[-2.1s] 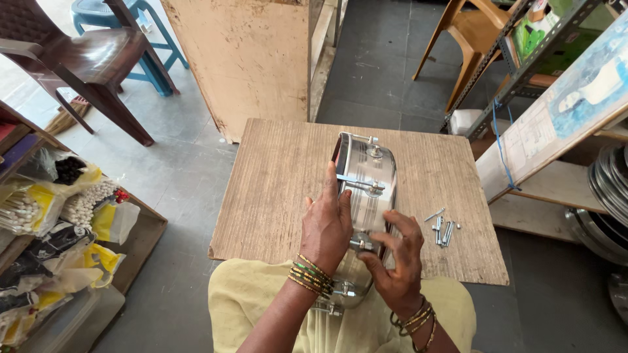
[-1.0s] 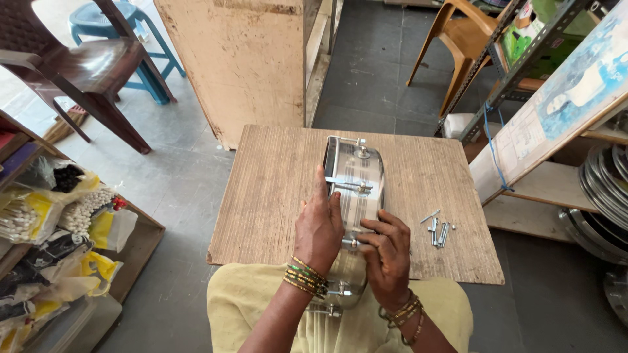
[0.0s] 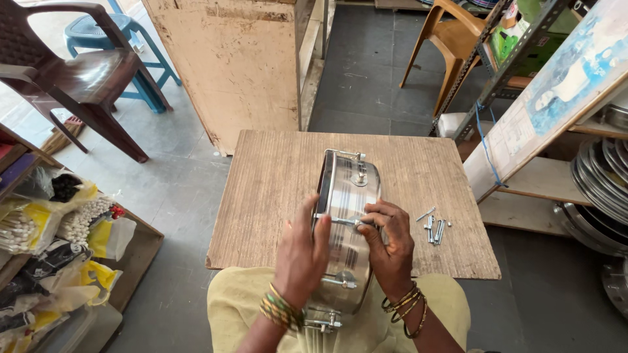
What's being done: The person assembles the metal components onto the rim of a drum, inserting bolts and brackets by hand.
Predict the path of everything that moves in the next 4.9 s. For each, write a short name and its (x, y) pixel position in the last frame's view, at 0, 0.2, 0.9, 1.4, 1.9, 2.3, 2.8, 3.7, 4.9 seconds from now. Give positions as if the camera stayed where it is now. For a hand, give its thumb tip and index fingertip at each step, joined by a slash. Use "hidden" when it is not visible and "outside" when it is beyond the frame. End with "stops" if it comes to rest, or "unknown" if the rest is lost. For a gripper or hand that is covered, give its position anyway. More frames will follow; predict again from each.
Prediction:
steel drum: (345, 237) (330, 252) (322, 243) (327, 226) (332, 217) (339, 214) (337, 215) (339, 213) (331, 219)
small metal nut: (352, 284) (335, 307) (317, 306) (321, 311) (326, 295) (333, 291) (330, 293) (329, 288) (314, 302)
left hand: (321, 224)/(310, 206) (337, 186)/(310, 162) (299, 189)/(291, 185) (290, 213)/(287, 196) (301, 203)/(289, 189) (307, 208)/(296, 193) (305, 208)/(294, 192) (308, 205)/(300, 188) (309, 213)/(295, 190)
right hand: (358, 226)/(364, 218) (352, 246)/(355, 238) (351, 262)/(340, 265) (361, 220)/(345, 220) (395, 234)/(392, 232) (428, 236)/(435, 238) (437, 244)/(438, 243) (420, 237)/(422, 232) (443, 205)/(446, 203)

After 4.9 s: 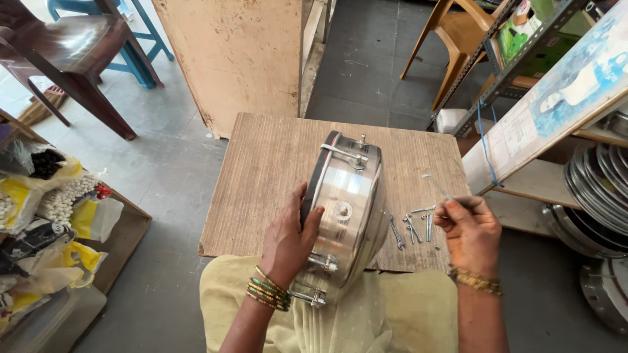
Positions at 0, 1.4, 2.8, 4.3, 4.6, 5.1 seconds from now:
metal hook bolt: (439, 189) (323, 203) (326, 206) (327, 207) (322, 208) (333, 212)
small metal nut: (322, 301) (318, 291) (320, 296) (332, 292) stops
left hand: (319, 208)/(304, 183) (299, 198)/(302, 192) (301, 203)/(299, 188) (316, 217)/(301, 192) (312, 216)/(299, 192) (321, 218)/(308, 196)
right hand: (454, 205)/(457, 203) (366, 205)/(365, 197) (349, 220)/(352, 208) (460, 218)/(459, 214) (436, 243)/(439, 239) (433, 240)/(438, 241)

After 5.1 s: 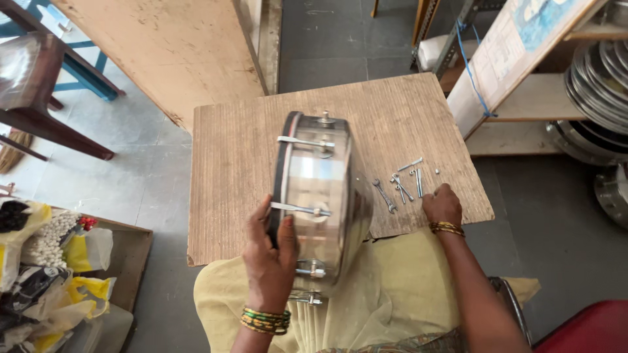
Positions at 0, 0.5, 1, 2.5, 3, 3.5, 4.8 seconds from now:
steel drum: (316, 203) (328, 208) (326, 211) (312, 211) (310, 216) (319, 205) (320, 197)
metal hook bolt: (300, 209) (321, 209) (319, 211) (307, 211) (305, 200) (311, 183) (314, 147)
small metal nut: (419, 203) (394, 204) (354, 215) (344, 207) (347, 187) (353, 171) (346, 145)
left hand: (287, 220)/(268, 197) (306, 220)/(285, 197) (304, 220)/(285, 201) (292, 219)/(273, 205) (291, 211)/(273, 194) (301, 193)/(281, 179) (304, 154)/(288, 154)
right hand: (431, 196)/(437, 195) (399, 211)/(392, 196) (352, 226)/(352, 207) (338, 216)/(343, 202) (340, 196)/(351, 186) (351, 179)/(359, 178) (343, 151)/(349, 137)

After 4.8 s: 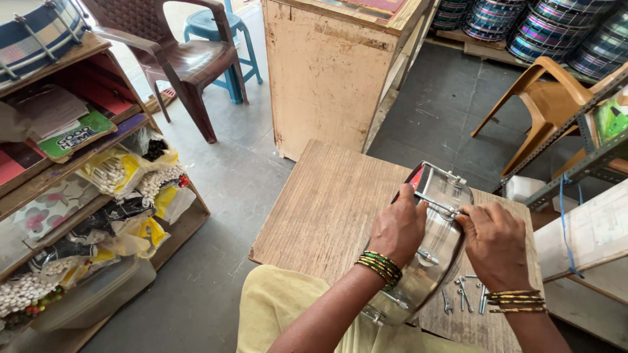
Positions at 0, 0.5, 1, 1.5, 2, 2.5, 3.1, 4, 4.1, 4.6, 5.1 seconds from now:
right hand: (456, 217)/(464, 209) (452, 217)/(459, 208) (455, 217)/(462, 205) (454, 214)/(460, 204) (457, 213)/(458, 202) (453, 212)/(454, 198) (454, 211)/(453, 198) (450, 212)/(456, 205) (451, 212)/(456, 208) stops

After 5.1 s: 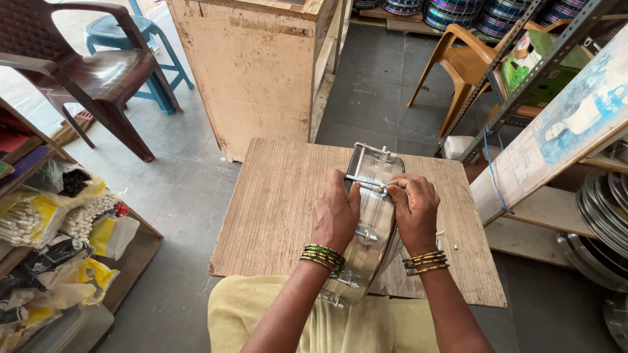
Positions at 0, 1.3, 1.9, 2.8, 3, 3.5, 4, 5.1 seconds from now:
steel drum: (366, 224) (370, 226) (373, 222) (370, 224) (371, 226) (371, 225) (374, 225) (382, 223)
metal hook bolt: (367, 182) (370, 186) (379, 180) (375, 180) (374, 180) (374, 181) (381, 183) (389, 178)
small metal nut: (388, 187) (390, 192) (396, 183) (393, 182) (393, 182) (392, 182) (399, 186) (407, 183)
left hand: (357, 186)/(344, 181) (360, 188)/(347, 182) (364, 181)/(353, 158) (360, 181)/(349, 160) (360, 182)/(347, 160) (361, 183)/(350, 162) (365, 182)/(355, 156) (375, 178)/(365, 156)
right hand: (387, 188)/(392, 186) (387, 191)/(395, 188) (392, 186)/(400, 183) (394, 183)/(395, 178) (392, 187)/(395, 177) (391, 184)/(394, 175) (395, 184)/(406, 181) (408, 187)/(407, 176)

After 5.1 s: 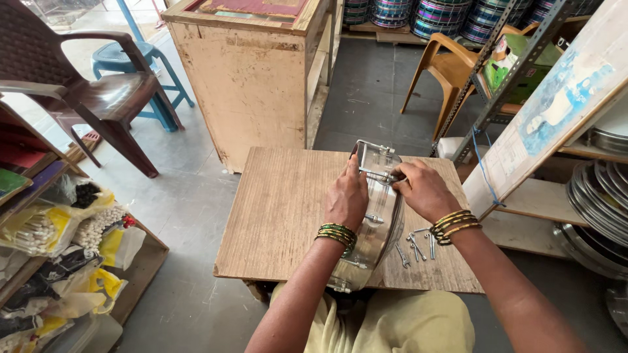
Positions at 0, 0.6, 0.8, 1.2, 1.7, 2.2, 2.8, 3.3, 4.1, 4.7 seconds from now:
metal hook bolt: (376, 174) (375, 174) (374, 175) (371, 173) (371, 173) (370, 174) (367, 174) (366, 173) (365, 176) (361, 178)
small metal nut: (394, 177) (393, 178) (392, 180) (391, 177) (390, 176) (392, 181) (401, 177) (386, 179) (381, 181) (378, 184)
left hand: (363, 173)/(353, 154) (361, 174)/(352, 157) (361, 172)/(352, 155) (357, 172)/(349, 154) (358, 172)/(350, 154) (357, 173)/(348, 155) (353, 174)/(345, 155) (353, 175)/(343, 156) (352, 176)/(344, 158) (349, 180)/(340, 161)
right hand: (395, 182)/(394, 171) (391, 181)/(396, 173) (391, 182)/(392, 173) (388, 180)/(391, 171) (389, 182)/(387, 173) (392, 185)/(394, 175) (406, 179)/(401, 174) (389, 181)/(387, 174) (387, 178)/(388, 175) (380, 178)/(385, 176)

